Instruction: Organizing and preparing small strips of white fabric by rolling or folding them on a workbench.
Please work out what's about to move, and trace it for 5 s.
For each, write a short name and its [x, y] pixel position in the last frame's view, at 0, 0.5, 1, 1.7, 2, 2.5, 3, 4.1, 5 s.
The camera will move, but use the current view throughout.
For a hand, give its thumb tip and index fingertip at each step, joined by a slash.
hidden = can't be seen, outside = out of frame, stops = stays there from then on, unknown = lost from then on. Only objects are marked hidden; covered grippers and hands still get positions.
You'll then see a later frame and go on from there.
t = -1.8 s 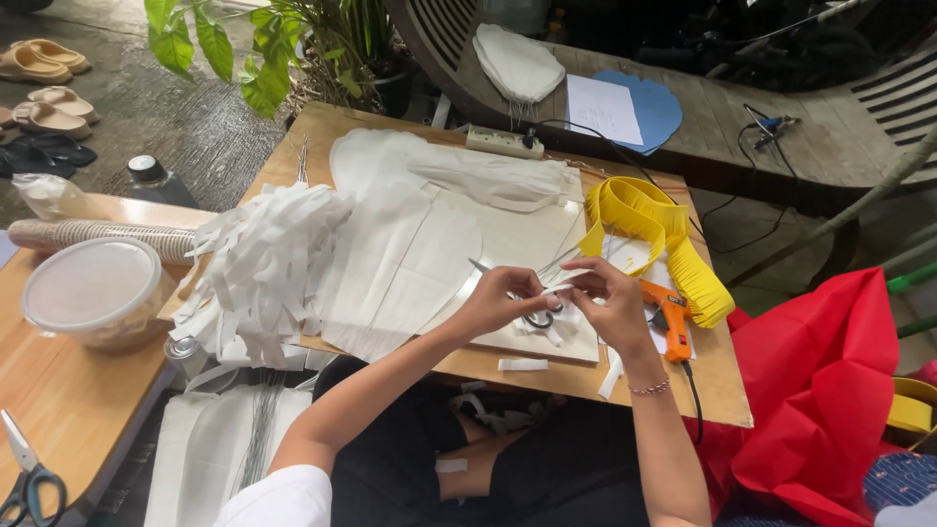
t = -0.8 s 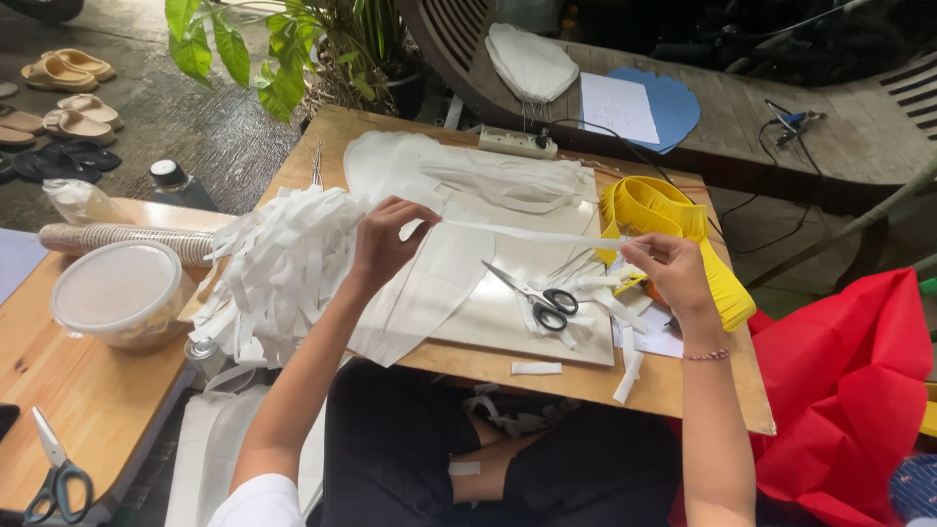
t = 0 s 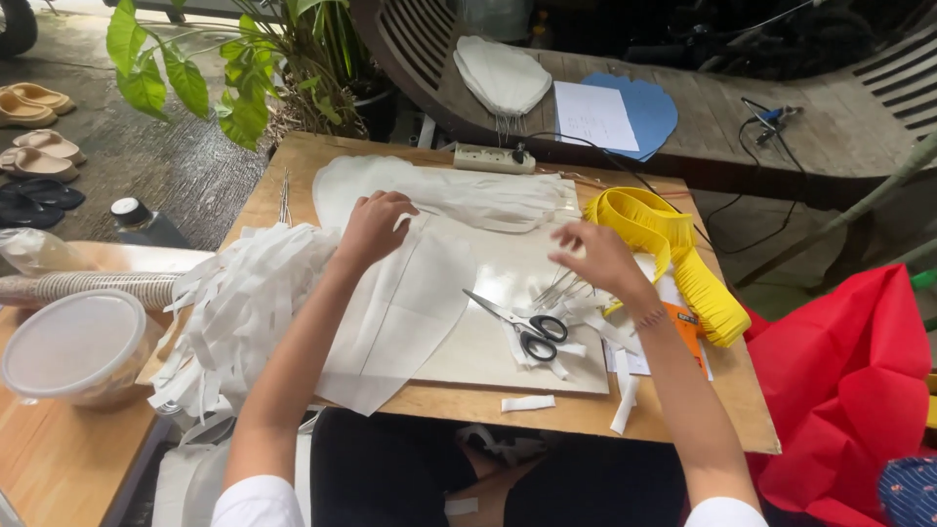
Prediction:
white fabric strip: hidden [581, 304] [561, 313] [566, 345] [564, 339] [547, 397] [573, 370] hidden hidden
left hand: [406, 223]/[414, 217] [464, 302]/[471, 296] [566, 338]/[562, 297] [529, 381]/[530, 376] [515, 376]/[526, 377] [566, 405]/[564, 368] [514, 422]/[519, 415] [424, 230]/[402, 186] [583, 301]/[575, 269]
right hand: [555, 261]/[554, 242] [586, 312]/[581, 300] [560, 315]/[570, 310] [600, 316]/[602, 306] [607, 306]/[613, 307] [557, 383]/[560, 380] [633, 309]/[640, 313] [554, 222]/[567, 198] [592, 275]/[595, 263]

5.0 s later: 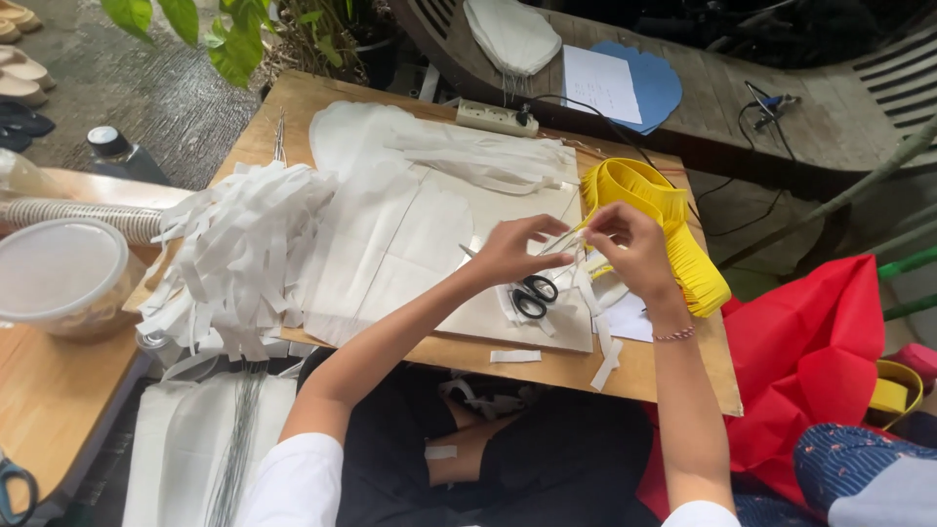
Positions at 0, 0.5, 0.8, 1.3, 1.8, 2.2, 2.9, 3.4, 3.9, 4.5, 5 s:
white fabric strip: [577, 246] [579, 282] [561, 286] [506, 200] [498, 162] hidden hidden hidden hidden hidden hidden
white fabric strip: hidden hidden hidden hidden hidden hidden [548, 252] [568, 237] [558, 235] [563, 224] [527, 185]
left hand: [573, 261]/[567, 230] [567, 273]/[565, 265] [504, 264]/[505, 266] [449, 190]/[455, 172] [448, 160]/[451, 163] [419, 151]/[442, 125] [512, 258]/[515, 239] [561, 236]/[563, 226] [547, 235]/[534, 228] [490, 216]/[484, 206] [443, 191]/[442, 176]
right hand: [584, 237]/[588, 224] [596, 297]/[593, 272] [614, 316]/[603, 304] [562, 236]/[558, 216] [549, 169]/[542, 183] [547, 170]/[566, 141] [562, 256]/[563, 250] [572, 245]/[574, 247] [580, 247]/[590, 245] [643, 232]/[638, 224] [633, 179]/[639, 158]

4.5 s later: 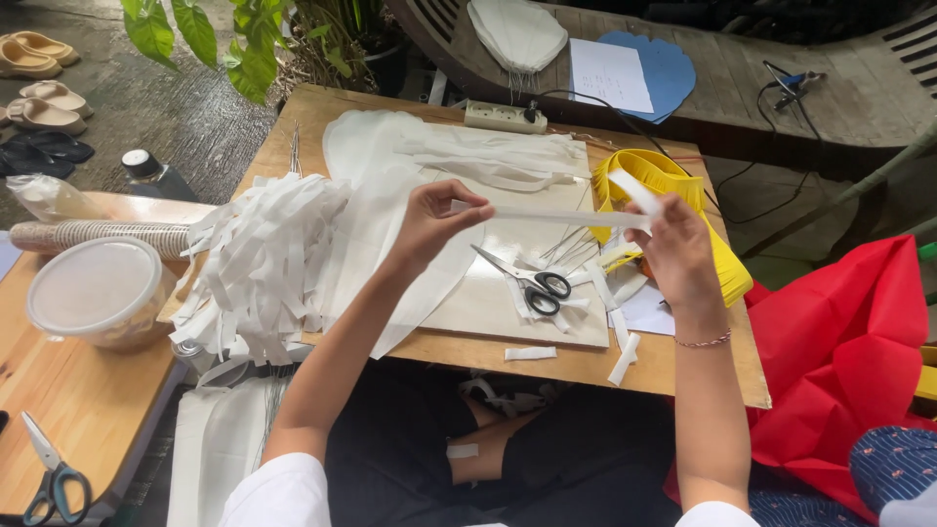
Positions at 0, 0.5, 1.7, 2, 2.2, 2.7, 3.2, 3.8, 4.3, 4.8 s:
white fabric strip: [568, 217] [532, 180] hidden hidden hidden hidden hidden hidden hidden hidden
white fabric strip: hidden hidden hidden [521, 250] [553, 231] [562, 264] [554, 293] [525, 289] [516, 172] hidden
left hand: [494, 213]/[488, 203] [449, 191]/[448, 176] [467, 209]/[477, 203] [501, 248]/[511, 240] [544, 257]/[539, 226] [550, 271]/[542, 262] [513, 292]/[515, 288] [525, 291]/[525, 287] [452, 182]/[453, 180] [439, 208]/[433, 179]
right hand: [650, 221]/[646, 213] [640, 168]/[645, 146] [538, 257]/[539, 243] [528, 252]/[531, 248] [548, 219]/[554, 215] [578, 267]/[579, 264] [584, 292]/[593, 297] [532, 292]/[511, 274] [575, 172]/[575, 167] [553, 209]/[553, 190]

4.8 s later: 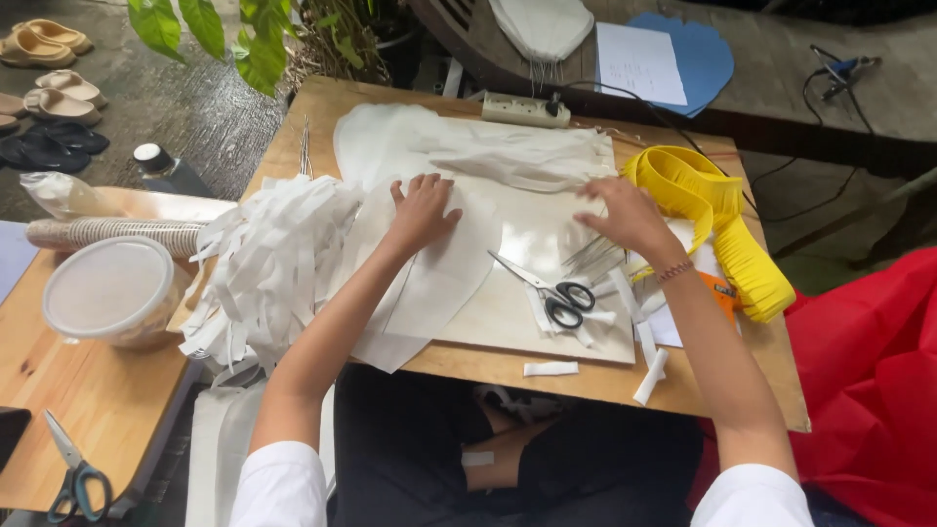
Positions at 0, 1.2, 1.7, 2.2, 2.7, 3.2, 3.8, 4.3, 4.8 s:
white fabric strip: hidden [599, 308] [620, 298] [563, 176] hidden hidden hidden hidden hidden
white fabric strip: hidden hidden hidden hidden hidden [607, 290] [617, 308] [631, 311] [556, 265]
left hand: [457, 216]/[451, 184] [597, 315]/[593, 297] [538, 314]/[541, 300] [459, 208]/[465, 203] [489, 213]/[491, 189] [532, 312]/[537, 291] [610, 320]/[601, 306] [572, 343]/[561, 340] [462, 264]/[453, 267]
right hand: [580, 219]/[580, 198] [598, 304]/[602, 269] [704, 265]/[726, 250] [649, 152]/[679, 142] [590, 222]/[583, 198] [608, 295]/[609, 289] [632, 294]/[628, 289] [696, 292]/[722, 276] [666, 278]/[660, 265]

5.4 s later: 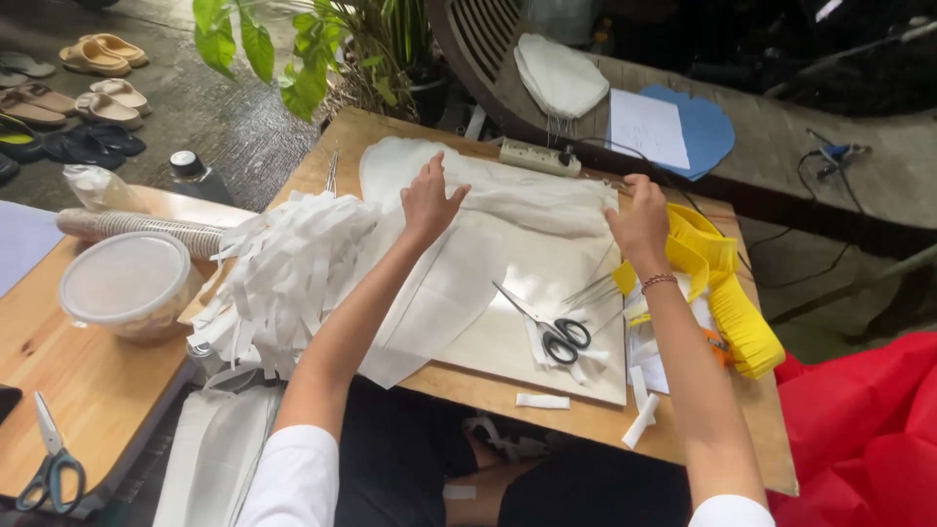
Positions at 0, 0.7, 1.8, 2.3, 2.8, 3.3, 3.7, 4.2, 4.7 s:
white fabric strip: hidden [587, 320] [650, 345] [600, 361] [562, 317] [537, 200] hidden hidden hidden
left hand: [464, 189]/[441, 157] [514, 316]/[522, 299] [592, 365]/[586, 358] [589, 365]/[588, 353] [488, 286]/[496, 279] [461, 184]/[465, 187] [473, 260]/[479, 240] [549, 361]/[556, 345] [603, 392]/[599, 331]
right hand: [608, 211]/[626, 183] [589, 326]/[584, 316] [659, 338]/[654, 338] [602, 362]/[607, 356] [627, 361]/[625, 366] [605, 212]/[610, 214] [582, 277]/[583, 254] [613, 360]/[615, 351] [622, 371]/[618, 360]

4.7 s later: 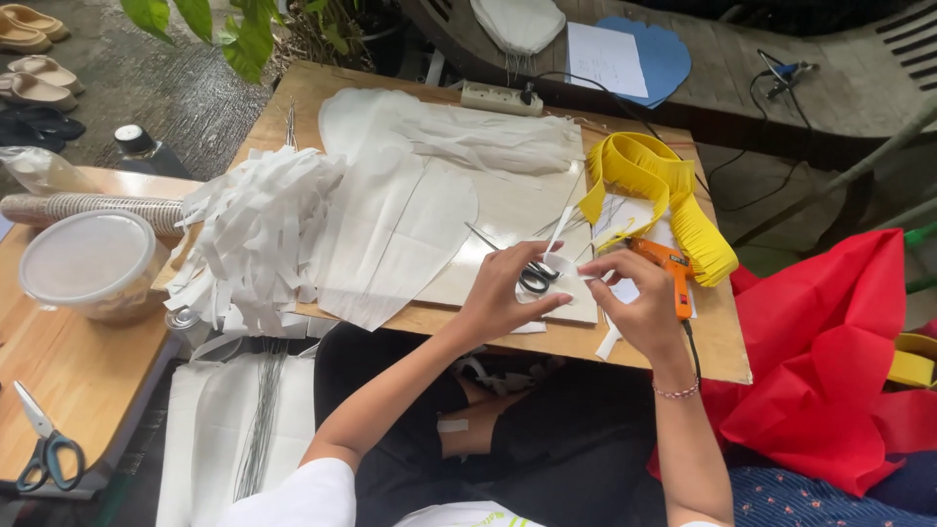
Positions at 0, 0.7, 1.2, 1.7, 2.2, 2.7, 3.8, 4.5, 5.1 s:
white fabric strip: [565, 268] [577, 297] [522, 257] [499, 139] hidden hidden hidden hidden hidden
white fabric strip: hidden hidden [561, 296] [561, 296] [565, 298] [568, 299] [549, 321] [505, 198] hidden
left hand: [568, 301]/[561, 246] [552, 319]/[535, 325] [473, 258]/[469, 263] [435, 137]/[430, 132] [457, 229]/[459, 202] [501, 302]/[505, 289] [486, 306]/[485, 300] [399, 196]/[401, 192] [422, 158]/[414, 132]
right hand: [584, 281]/[580, 270] [624, 277]/[614, 274] [630, 243]/[639, 232] [566, 143]/[572, 128] [542, 284]/[542, 267] [567, 299]/[576, 302] [599, 335]/[606, 347] [600, 216]/[604, 218] [564, 173]/[568, 152]

